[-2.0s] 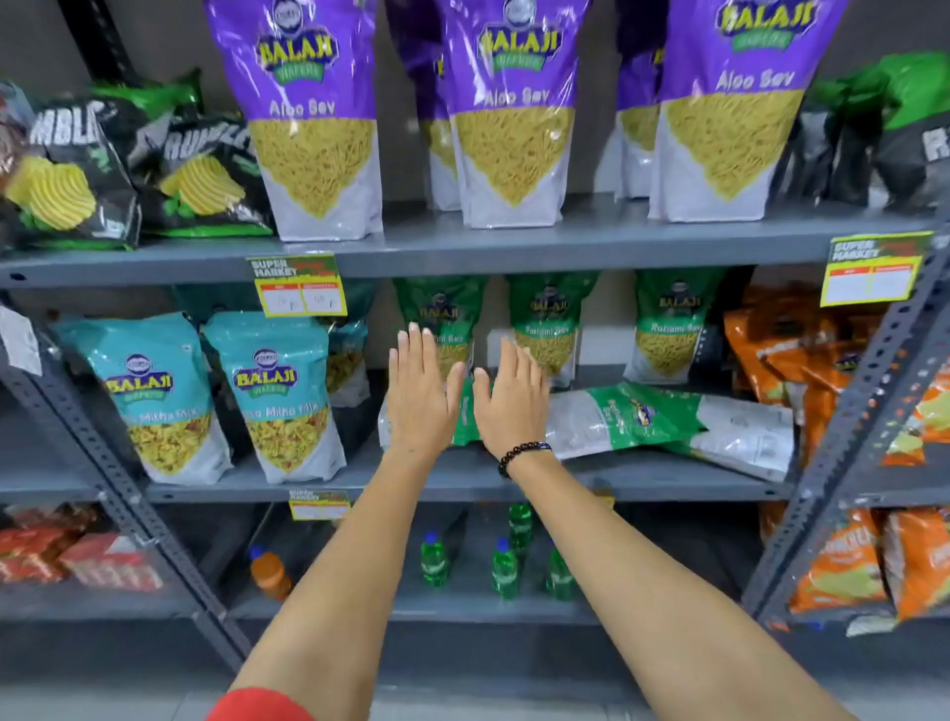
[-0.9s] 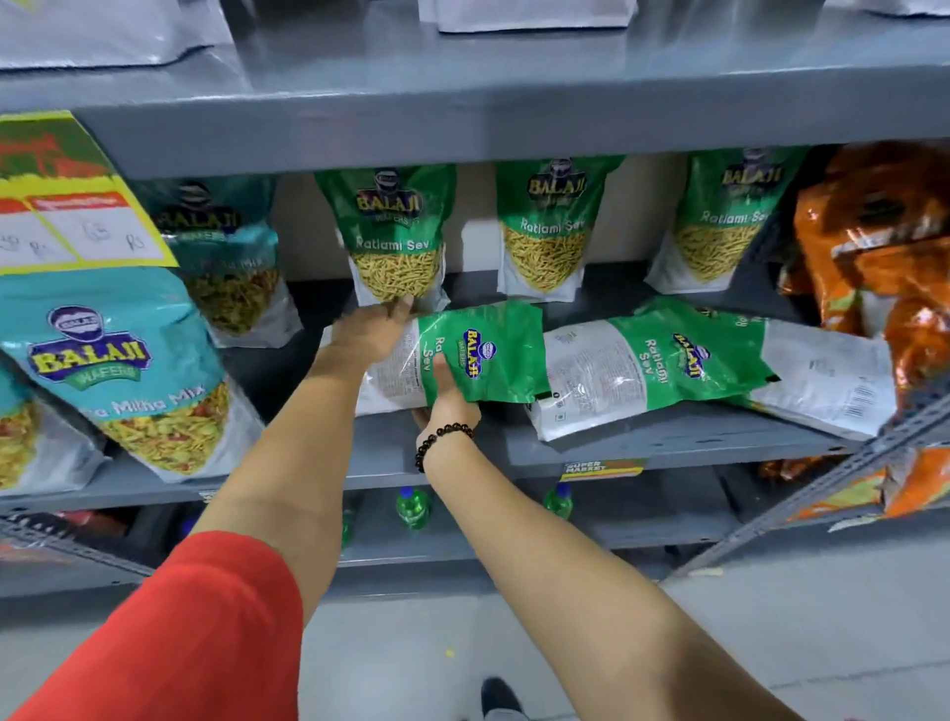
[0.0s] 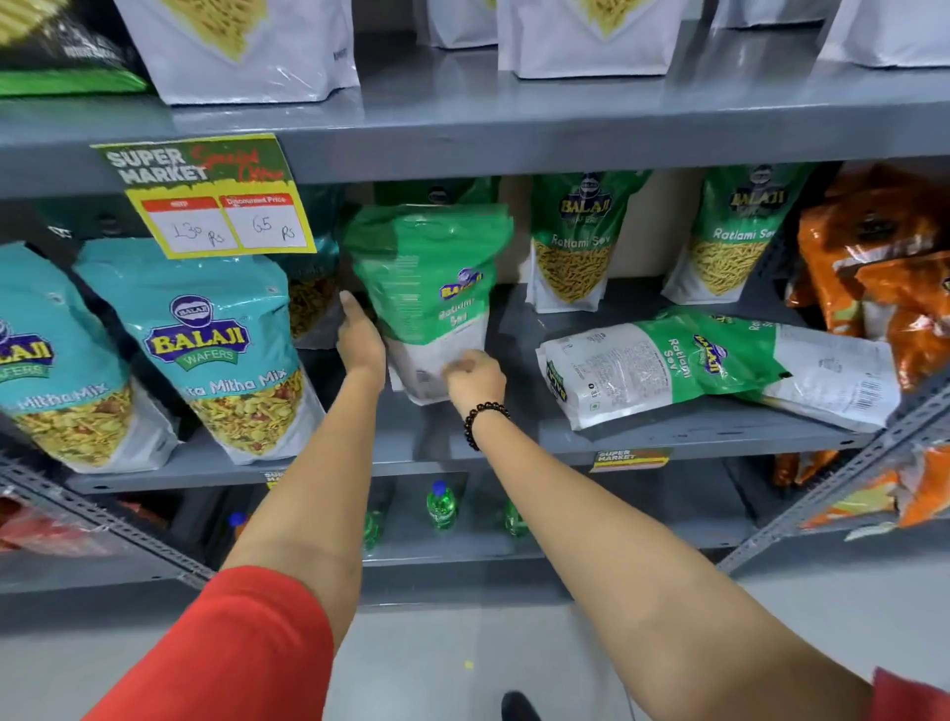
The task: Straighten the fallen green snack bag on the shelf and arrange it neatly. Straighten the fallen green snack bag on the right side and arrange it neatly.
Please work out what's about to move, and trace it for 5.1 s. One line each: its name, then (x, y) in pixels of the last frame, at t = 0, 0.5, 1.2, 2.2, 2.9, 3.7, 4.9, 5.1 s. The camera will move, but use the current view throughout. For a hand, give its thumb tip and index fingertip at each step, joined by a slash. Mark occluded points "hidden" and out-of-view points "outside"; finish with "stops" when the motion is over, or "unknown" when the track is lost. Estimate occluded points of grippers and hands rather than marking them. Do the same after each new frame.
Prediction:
green Balaji Ratlami Sev snack bag: (430, 302) (436, 317) (436, 308) (430, 344) (413, 350) stops
green Balaji Ratlami Sev snack bag: (661, 366) (661, 366) (661, 366) (661, 366) (661, 366) (653, 343) (626, 324) (622, 315)
left hand: (346, 293)/(360, 313) (359, 316)/(383, 334) (432, 354)/(396, 338) (423, 394)/(393, 367) (575, 347)/(547, 347) (612, 281)/(576, 311) (557, 320)/(554, 334) (591, 341)/(551, 313)
right hand: (454, 371)/(455, 365) (430, 367)/(497, 338) (455, 349)/(476, 332) (446, 383)/(467, 371) (641, 355)/(667, 365) (665, 317)/(674, 334) (621, 374)/(665, 338) (644, 372)/(654, 341)

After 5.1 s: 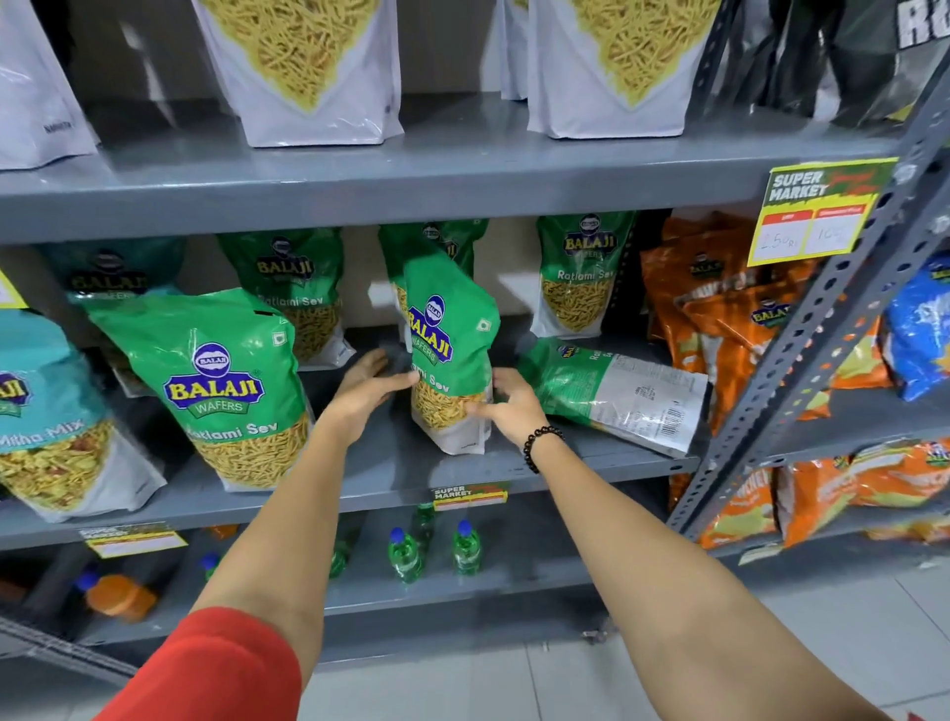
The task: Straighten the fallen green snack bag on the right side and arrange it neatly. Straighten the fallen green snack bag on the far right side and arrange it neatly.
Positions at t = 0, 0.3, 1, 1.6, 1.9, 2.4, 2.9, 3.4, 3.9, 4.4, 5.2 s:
green Balaji Ratlami Sev snack bag: (615, 392) (615, 392) (615, 392) (615, 392) (615, 392) (603, 394) (600, 392) (611, 311) (607, 318) (614, 327) (627, 329)
left hand: (417, 379)/(391, 353) (430, 382)/(406, 351) (431, 409)/(386, 396) (434, 417)/(383, 397) (485, 412)/(455, 415) (583, 375)/(547, 405) (532, 378)/(533, 391) (562, 278)/(558, 294) (537, 324)/(555, 351) (569, 340)/(553, 352) (622, 374)/(591, 347)
right hand: (467, 408)/(486, 377) (498, 386)/(503, 371) (471, 389)/(489, 380) (468, 399)/(496, 383) (524, 385)/(562, 372) (620, 372)/(635, 348) (627, 352)/(625, 361) (652, 343)/(644, 333) (598, 376)/(634, 353) (626, 368)/(649, 341) (640, 351)/(645, 342)

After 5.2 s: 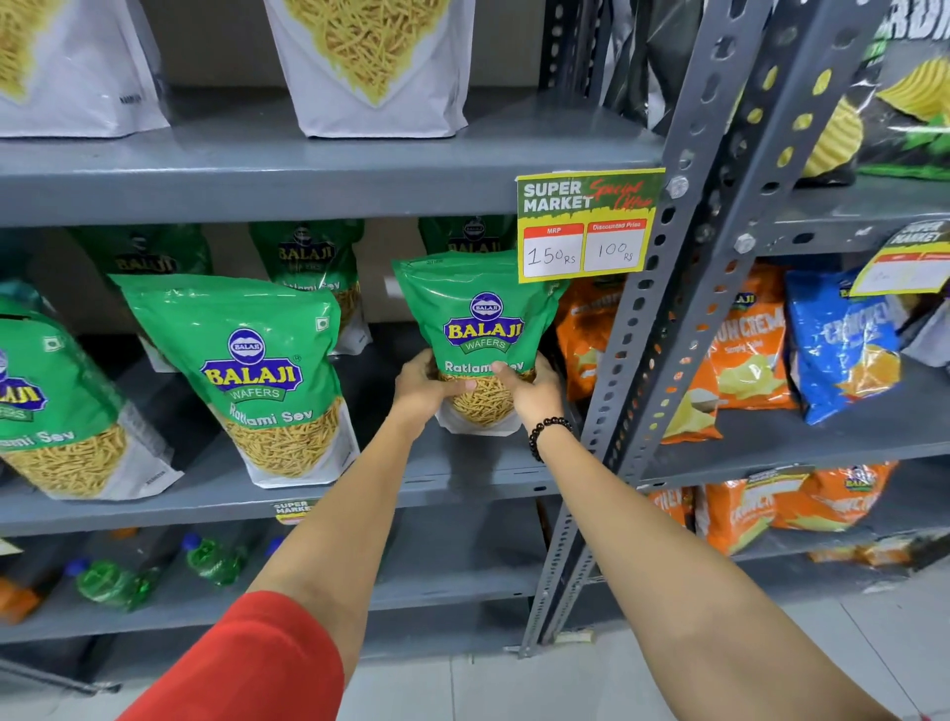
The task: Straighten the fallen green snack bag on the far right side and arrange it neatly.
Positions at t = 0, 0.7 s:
green Balaji Ratlami Sev snack bag: (479, 342) (493, 369)
left hand: (477, 388)/(455, 359) (489, 414)/(454, 387)
right hand: (495, 366)/(510, 355) (507, 390)/(517, 383)

